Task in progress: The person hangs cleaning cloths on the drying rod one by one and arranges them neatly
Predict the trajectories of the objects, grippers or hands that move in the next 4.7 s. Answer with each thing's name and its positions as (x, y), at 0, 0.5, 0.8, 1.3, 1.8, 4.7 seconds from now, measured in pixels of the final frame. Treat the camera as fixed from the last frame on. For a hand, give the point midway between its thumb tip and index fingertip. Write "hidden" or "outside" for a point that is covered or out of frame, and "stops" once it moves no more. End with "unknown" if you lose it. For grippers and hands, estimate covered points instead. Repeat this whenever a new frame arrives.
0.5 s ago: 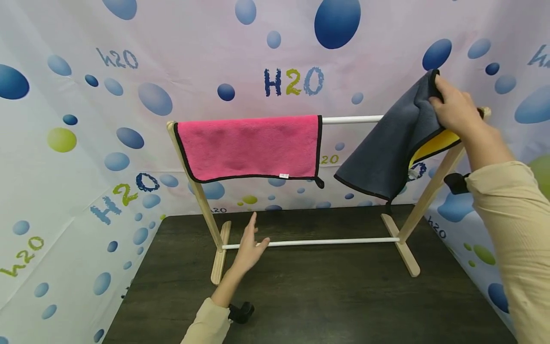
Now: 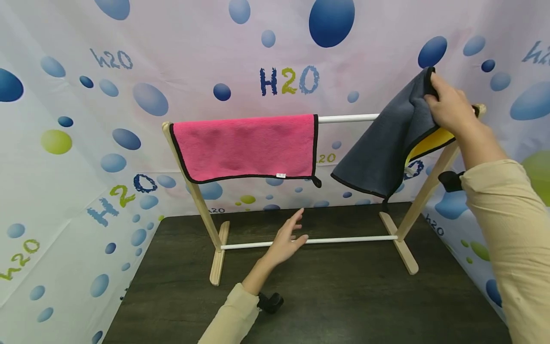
left hand: (306, 222) (331, 209) (334, 199) (342, 183) (344, 167) (324, 117)
right hand: (428, 87) (428, 87) (429, 88) (429, 87) (432, 84) (466, 131)

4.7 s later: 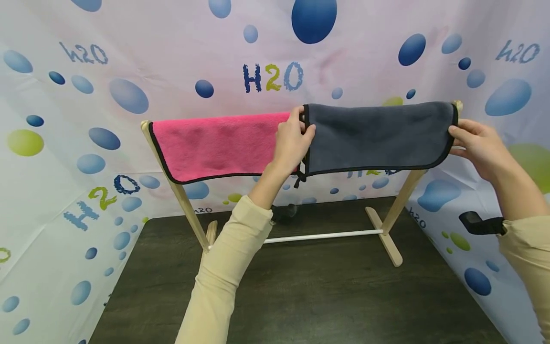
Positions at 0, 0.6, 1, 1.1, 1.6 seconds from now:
left hand: (309, 114) (308, 122) (307, 143) (307, 146) unknown
right hand: (444, 127) (440, 136) (441, 141) (443, 142) unknown

